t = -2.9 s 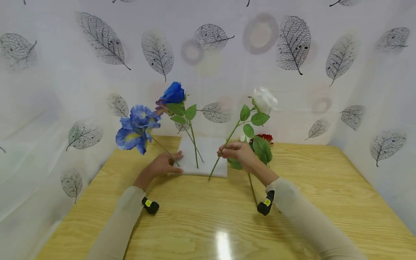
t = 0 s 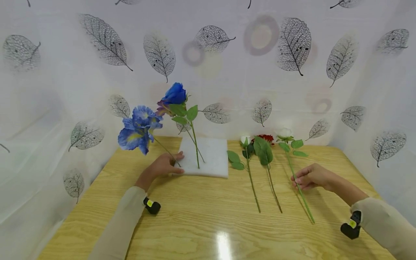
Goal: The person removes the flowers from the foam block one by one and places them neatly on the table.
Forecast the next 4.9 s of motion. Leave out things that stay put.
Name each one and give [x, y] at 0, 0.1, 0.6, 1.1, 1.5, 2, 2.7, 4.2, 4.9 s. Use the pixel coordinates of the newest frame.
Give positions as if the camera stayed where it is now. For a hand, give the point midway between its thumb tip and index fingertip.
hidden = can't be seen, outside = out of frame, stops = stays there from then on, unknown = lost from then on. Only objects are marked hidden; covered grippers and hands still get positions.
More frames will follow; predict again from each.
white rose with light green stem: [287, 155] [287, 156] [282, 161] [277, 162] [276, 162] [276, 162] [275, 161] stops
right hand: [294, 180] [294, 181] [290, 183] [285, 182] [283, 182] [281, 182] [280, 183] [268, 168] [218, 153]

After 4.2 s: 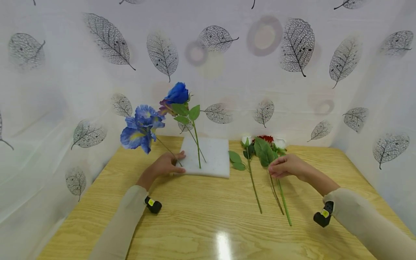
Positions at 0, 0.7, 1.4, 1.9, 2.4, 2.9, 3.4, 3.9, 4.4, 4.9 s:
blue rose: [190, 118] [190, 118] [190, 118] [189, 118] [189, 118] [189, 118] [189, 117] [192, 116] [202, 115] [192, 117]
right hand: [270, 169] [220, 153] [202, 154] [197, 155] stops

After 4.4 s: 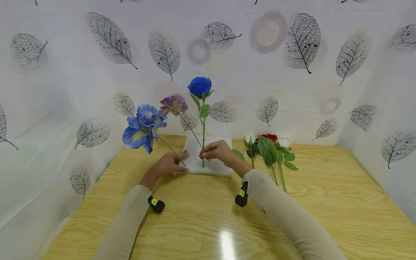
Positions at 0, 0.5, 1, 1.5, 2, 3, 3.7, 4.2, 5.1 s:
blue rose: [204, 113] [194, 115] [196, 114] [199, 115] [207, 120] [247, 132] [278, 133] [297, 141] [315, 155]
right hand: [200, 154] [199, 153] [201, 152] [207, 155] [219, 161] [261, 171] [292, 173] [308, 178] [322, 188]

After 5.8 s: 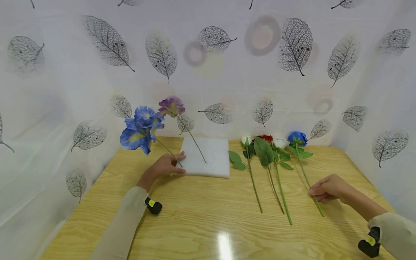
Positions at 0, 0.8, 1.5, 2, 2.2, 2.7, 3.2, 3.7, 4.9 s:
blue rose: [300, 161] [295, 163] [293, 164] stops
right hand: [311, 192] [305, 193] [299, 192] [298, 191] [298, 191] [298, 192] [298, 192] [296, 185] [222, 153]

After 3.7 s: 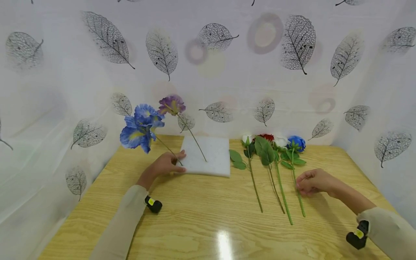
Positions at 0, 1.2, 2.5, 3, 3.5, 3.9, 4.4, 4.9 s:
blue iris: [150, 133] [150, 133] [150, 134] [151, 134] [154, 134] [154, 130] [161, 123] [167, 125]
left hand: [185, 163] [185, 162] [185, 164] [185, 162] [179, 169] [185, 163] stops
right hand: [297, 185] [223, 152] [169, 149] [169, 150] [169, 150] [169, 147] [174, 145] [181, 148]

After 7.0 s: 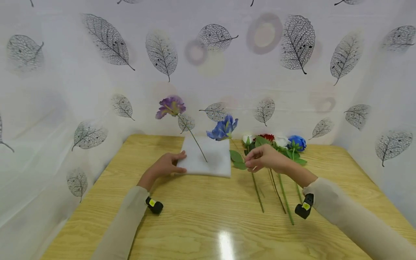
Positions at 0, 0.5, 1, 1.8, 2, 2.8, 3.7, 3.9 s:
blue iris: [231, 138] [257, 139] [287, 139] [316, 143] [319, 146] [324, 152] [311, 157] [309, 158]
right hand: [246, 164] [268, 164] [294, 163] [316, 166] [319, 166] [320, 171] [310, 176] [308, 176]

